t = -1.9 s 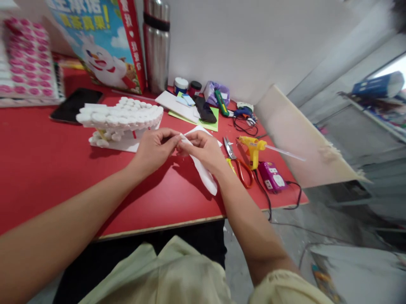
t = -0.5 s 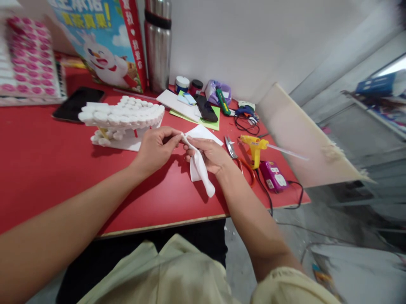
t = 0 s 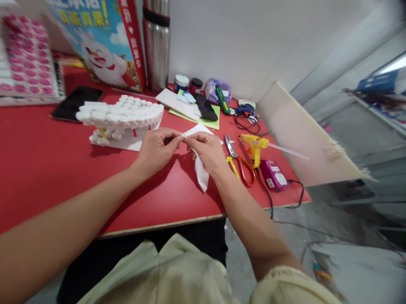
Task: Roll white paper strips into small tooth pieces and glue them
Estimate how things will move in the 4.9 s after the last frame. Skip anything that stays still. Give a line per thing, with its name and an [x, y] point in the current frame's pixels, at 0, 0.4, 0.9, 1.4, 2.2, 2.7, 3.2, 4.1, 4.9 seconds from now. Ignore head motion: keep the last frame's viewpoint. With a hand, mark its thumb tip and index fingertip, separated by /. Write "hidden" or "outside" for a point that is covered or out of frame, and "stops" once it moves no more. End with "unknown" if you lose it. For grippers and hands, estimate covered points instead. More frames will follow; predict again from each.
left hand: [181, 137]/[184, 143] [181, 140]/[182, 145] [183, 140]/[191, 137] [184, 138]/[191, 139] [182, 140]/[191, 138] [187, 140]/[192, 139] [186, 138]/[189, 139] [184, 135]/[184, 143] [187, 134]/[194, 135]
right hand: [183, 138]/[186, 144] [184, 137]/[186, 147] [185, 134]/[188, 142] [185, 134]/[186, 141] [187, 136]/[190, 139] [186, 136]/[190, 139] [184, 137]/[187, 140] [183, 137]/[189, 139] [186, 130]/[190, 136]

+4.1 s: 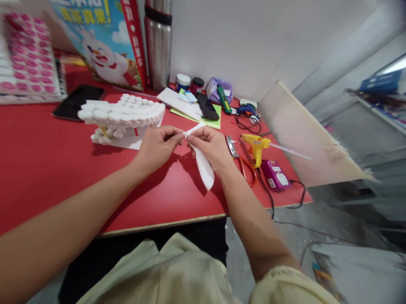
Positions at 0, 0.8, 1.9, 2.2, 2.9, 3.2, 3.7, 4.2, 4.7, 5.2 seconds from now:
white tissue paper strip: [204, 167] [200, 169] [196, 163] [197, 163] [202, 162] [199, 165] [195, 165] [201, 164] stops
left hand: [185, 135]/[185, 142] [189, 133]/[195, 135] [187, 132]/[191, 136] [186, 133]/[190, 135] [185, 132]/[188, 134] [185, 133]/[189, 138] [184, 135]/[191, 134] [191, 136]/[192, 135] [193, 136]/[193, 137] [189, 137]/[190, 139]
right hand: [184, 136]/[191, 139] [188, 129]/[192, 135] [193, 124]/[191, 136] [193, 131]/[185, 140] [185, 132]/[190, 137] [184, 132]/[191, 141] [185, 130]/[187, 140] [187, 134]/[190, 140] stops

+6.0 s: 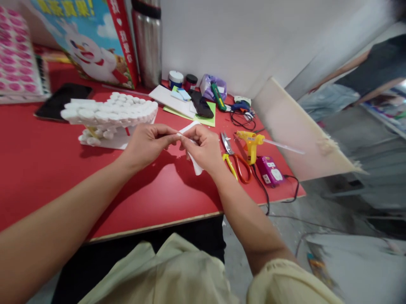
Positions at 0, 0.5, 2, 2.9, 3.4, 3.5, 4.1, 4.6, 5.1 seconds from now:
white tissue paper strip: [196, 164] [197, 151] [188, 138] [193, 153] [193, 154] [192, 154] [187, 134] [188, 148] [190, 153]
left hand: [181, 137]/[180, 141] [179, 132]/[179, 136] [181, 132]/[181, 134] [184, 133]/[186, 135] [185, 134]/[189, 138] [183, 132]/[186, 137] [175, 127]/[175, 132] [178, 130]/[176, 130] [181, 133]/[182, 135]
right hand: [175, 136]/[184, 141] [194, 115]/[184, 132] [179, 132]/[185, 140] [180, 130]/[185, 136] [179, 131]/[186, 137] [179, 129]/[184, 136] [179, 133]/[180, 132] [198, 115]/[192, 130] [176, 135]/[182, 138]

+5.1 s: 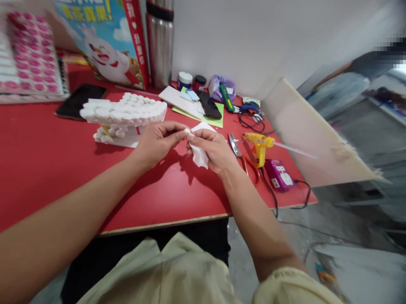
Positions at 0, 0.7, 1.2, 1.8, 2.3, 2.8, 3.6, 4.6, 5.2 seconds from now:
left hand: [190, 134]/[191, 135] [190, 128]/[192, 132] [191, 133]/[197, 137] [192, 139]/[194, 144] [190, 138]/[193, 141] [190, 136]/[193, 135] [191, 133]/[191, 134] [190, 134]/[195, 133] [191, 132]/[195, 134]
right hand: [186, 135]/[191, 139] [188, 128]/[189, 135] [189, 131]/[190, 135] [187, 134]/[191, 142] [187, 136]/[192, 141] [201, 125]/[187, 135] [187, 135]/[188, 135] [191, 133]/[194, 143] [189, 130]/[192, 143]

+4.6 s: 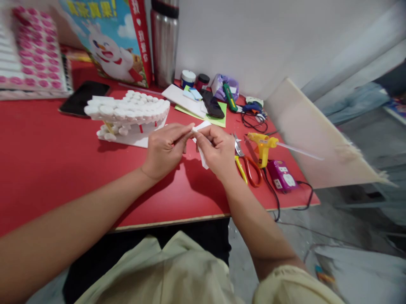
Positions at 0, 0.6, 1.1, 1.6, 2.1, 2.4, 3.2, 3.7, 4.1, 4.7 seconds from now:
white tissue paper strip: [202, 154] [202, 154] [203, 144] [198, 139] [205, 150] [202, 152] [200, 136] [203, 146] [204, 147] [201, 145]
left hand: [194, 133]/[198, 132] [195, 130]/[198, 132] [199, 132]/[201, 131] [196, 134]/[199, 137] [195, 134]/[205, 130] [195, 135]/[205, 133] [196, 133]/[199, 137] [198, 137]/[200, 136] [199, 137]/[201, 143] [200, 135]/[198, 138]

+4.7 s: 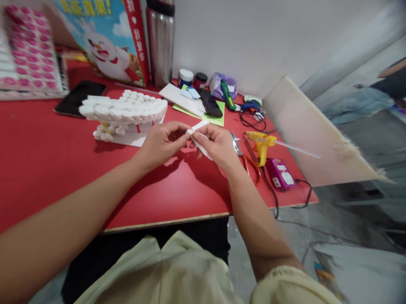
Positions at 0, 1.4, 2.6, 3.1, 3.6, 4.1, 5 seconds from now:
white tissue paper strip: [199, 144] [195, 137] [196, 142] [194, 141] [188, 134] [189, 137] [199, 142]
right hand: [189, 133]/[194, 138] [188, 133]/[194, 139] [190, 137]/[191, 145] [190, 134]/[194, 151] [191, 137]/[185, 143] [189, 137]/[190, 150] [195, 129]/[192, 136]

